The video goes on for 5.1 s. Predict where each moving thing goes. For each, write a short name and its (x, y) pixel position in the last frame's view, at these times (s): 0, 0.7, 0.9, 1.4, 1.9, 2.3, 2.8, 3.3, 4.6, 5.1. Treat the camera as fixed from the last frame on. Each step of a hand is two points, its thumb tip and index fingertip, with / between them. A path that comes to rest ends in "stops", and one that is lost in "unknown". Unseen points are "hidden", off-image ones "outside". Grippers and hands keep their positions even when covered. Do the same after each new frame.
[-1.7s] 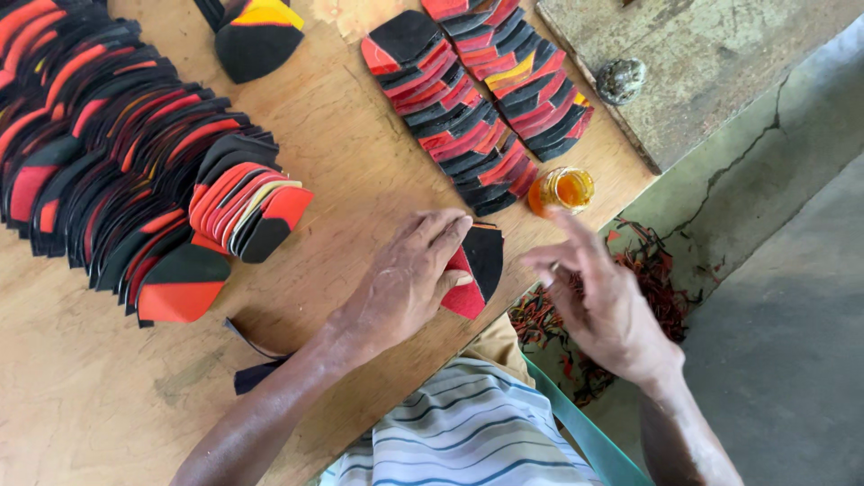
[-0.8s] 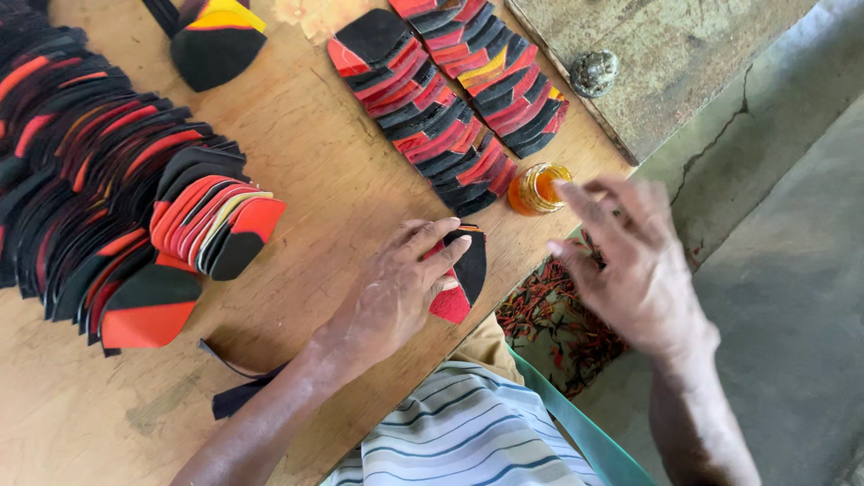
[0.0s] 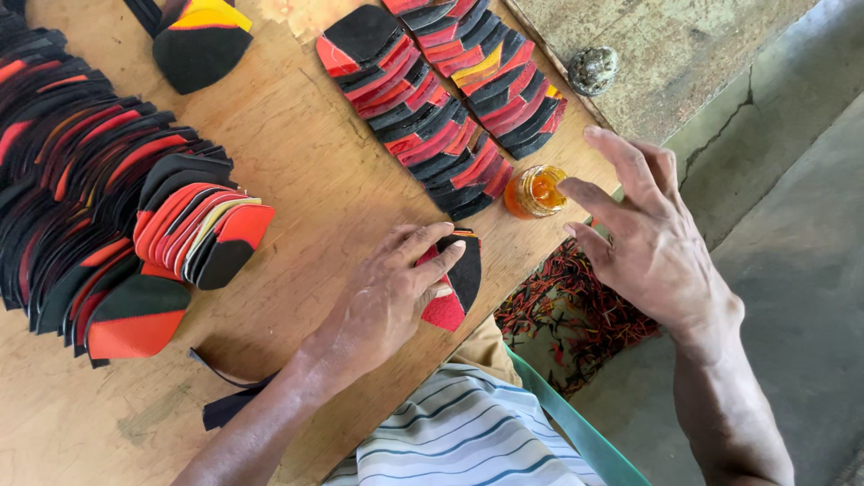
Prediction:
right hand: (572, 237)/(562, 194) (507, 300)/(517, 209) (499, 309)/(517, 211) (498, 313)/(484, 226) (502, 324)/(481, 251) (487, 367)/(471, 302) (492, 354)/(471, 307) (500, 361)/(461, 326) (538, 293)/(489, 251) (530, 321)/(483, 264)

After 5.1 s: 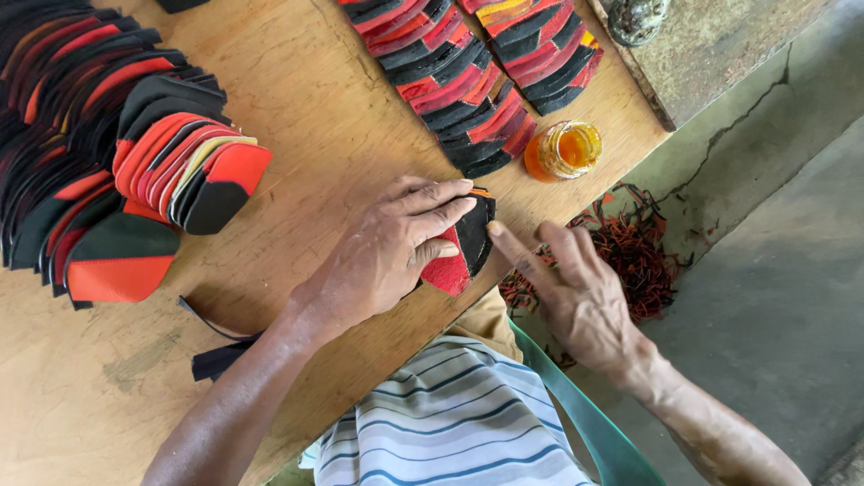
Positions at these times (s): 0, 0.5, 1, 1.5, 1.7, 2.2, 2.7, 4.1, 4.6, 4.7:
red and black stitched leather piece: (462, 244) (459, 240) (460, 242) (462, 240) (456, 249) (417, 208) (439, 268) (390, 24) outside outside
left hand: (454, 250)/(471, 199) (451, 248)/(469, 197) (452, 250)/(471, 192) (451, 249)/(463, 186) (447, 249)/(450, 216) (423, 212)/(407, 183) (431, 300)/(413, 301) (385, 41)/outside outside outside
right hand: (543, 293)/(500, 227) (511, 324)/(457, 294) (540, 249)/(492, 195) (498, 323)/(450, 306) (525, 314)/(502, 293) (511, 266)/(523, 207) (495, 268)/(572, 186) (545, 250)/(606, 133) (572, 196)/(632, 87) (577, 191)/(638, 84)

